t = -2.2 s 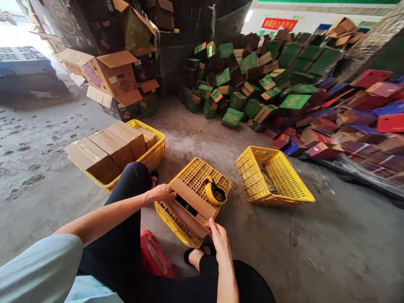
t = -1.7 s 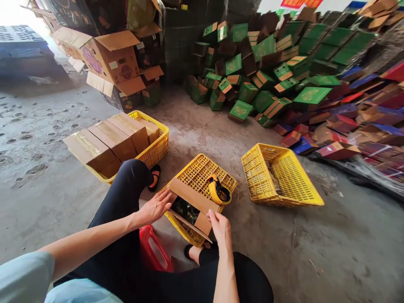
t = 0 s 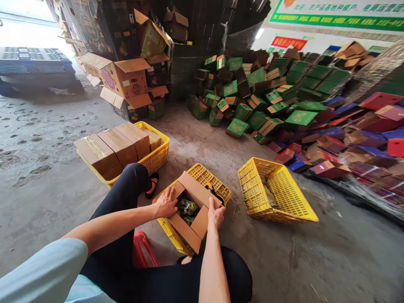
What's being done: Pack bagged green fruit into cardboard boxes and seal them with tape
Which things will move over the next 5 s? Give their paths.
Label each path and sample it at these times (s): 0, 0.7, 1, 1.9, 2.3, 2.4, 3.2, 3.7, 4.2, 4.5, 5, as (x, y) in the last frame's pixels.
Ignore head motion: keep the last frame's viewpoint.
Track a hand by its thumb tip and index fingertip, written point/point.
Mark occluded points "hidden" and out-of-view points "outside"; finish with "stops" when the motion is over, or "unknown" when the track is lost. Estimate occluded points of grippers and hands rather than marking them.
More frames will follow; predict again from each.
left hand: (176, 208)/(177, 201) (170, 201)/(175, 183) (173, 198)/(169, 179) (172, 197)/(168, 182) (172, 197)/(169, 182) (172, 196)/(170, 182) (179, 192)/(185, 183) (178, 193)/(185, 185) (181, 209)/(186, 201) (176, 199)/(183, 197) (182, 215)/(183, 218)
right hand: (212, 198)/(219, 205) (213, 199)/(220, 208) (213, 199)/(219, 208) (199, 219)/(200, 221) (206, 217)/(212, 205) (206, 217)/(212, 205) (208, 216)/(210, 204) (192, 214)/(188, 206) (200, 210)/(197, 206) (201, 207)/(198, 204) (191, 214)/(187, 212)

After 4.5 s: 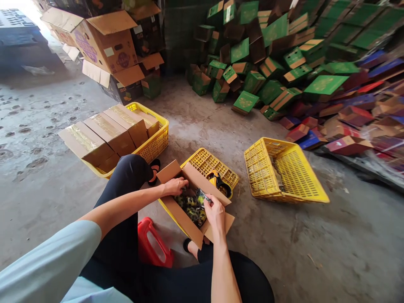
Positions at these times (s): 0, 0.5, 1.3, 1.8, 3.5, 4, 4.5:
bagged green fruit: (198, 207) (196, 212) (199, 208) (192, 208) (189, 208) (188, 209) (193, 209)
left hand: (180, 190)/(187, 187) (187, 208)/(188, 210) (195, 216)/(196, 209) (187, 207)/(185, 206) (185, 188)/(186, 184) (178, 196)/(186, 186) (179, 194)/(186, 184)
right hand: (207, 199)/(204, 195) (196, 206)/(193, 203) (208, 199)/(202, 194) (195, 205)/(197, 204) (192, 203)/(197, 200) (191, 205)/(193, 199) (199, 204)/(196, 200)

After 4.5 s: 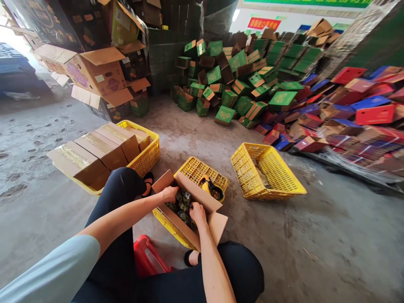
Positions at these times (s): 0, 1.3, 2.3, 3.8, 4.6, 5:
bagged green fruit: (189, 215) (202, 216) hidden (200, 212) (197, 201) (193, 202)
bagged green fruit: (181, 200) (184, 209) (178, 201) hidden hidden hidden
left hand: (173, 201)/(180, 191) (188, 197)/(183, 202) (172, 196)/(174, 196) (190, 225)/(207, 207) (197, 209)/(202, 198) (189, 198)/(192, 195)
right hand: (194, 208)/(190, 205) (210, 207)/(204, 207) (187, 205)/(185, 201) (226, 201)/(223, 217) (205, 201)/(205, 197) (201, 205)/(202, 199)

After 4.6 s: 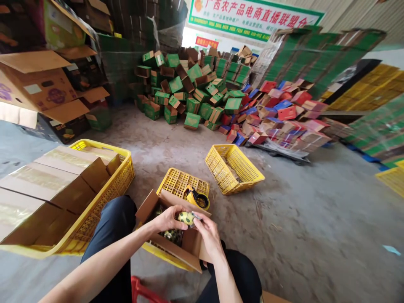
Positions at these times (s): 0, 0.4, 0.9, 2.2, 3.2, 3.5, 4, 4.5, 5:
bagged green fruit: (186, 219) (183, 222) (184, 223) (181, 225) (181, 229) (180, 226) (181, 225) (181, 224) (181, 230)
left hand: (188, 230)/(190, 214) (178, 221)/(179, 213) (177, 228)/(180, 209) (175, 220)/(174, 218) (175, 222)/(175, 220) (173, 217)/(172, 220) (172, 213)/(175, 216) (175, 222)/(175, 217) (176, 233)/(179, 213)
right hand: (194, 218)/(192, 211) (192, 223)/(190, 214) (191, 223)/(191, 214) (195, 221)/(187, 216) (189, 227)/(190, 216) (188, 224)/(185, 220) (191, 223)/(188, 221) (194, 224)/(192, 214) (189, 226)/(186, 219)

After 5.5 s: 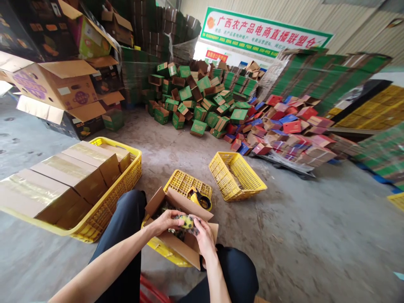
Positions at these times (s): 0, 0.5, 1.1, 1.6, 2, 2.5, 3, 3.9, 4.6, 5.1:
left hand: (184, 222)/(186, 216) (183, 223)/(185, 214) (183, 215)/(183, 214) (182, 215)/(181, 214) (183, 212)/(184, 216) (182, 220)/(184, 213) (183, 220)/(185, 213) (182, 214)/(182, 214) (179, 205)/(179, 203) (181, 210)/(179, 214)

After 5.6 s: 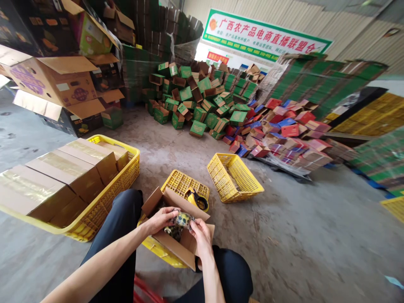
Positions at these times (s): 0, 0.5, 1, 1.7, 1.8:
bagged green fruit: (184, 220) (183, 219) (181, 217) (190, 221) (192, 223)
left hand: (178, 212)/(181, 212) (178, 210)/(179, 211) (179, 223)/(180, 201) (177, 220)/(180, 211) (174, 217)/(177, 208)
right hand: (192, 220)/(193, 223) (191, 220)/(192, 222) (191, 219)/(191, 212) (200, 216)/(198, 212) (200, 217)/(197, 213)

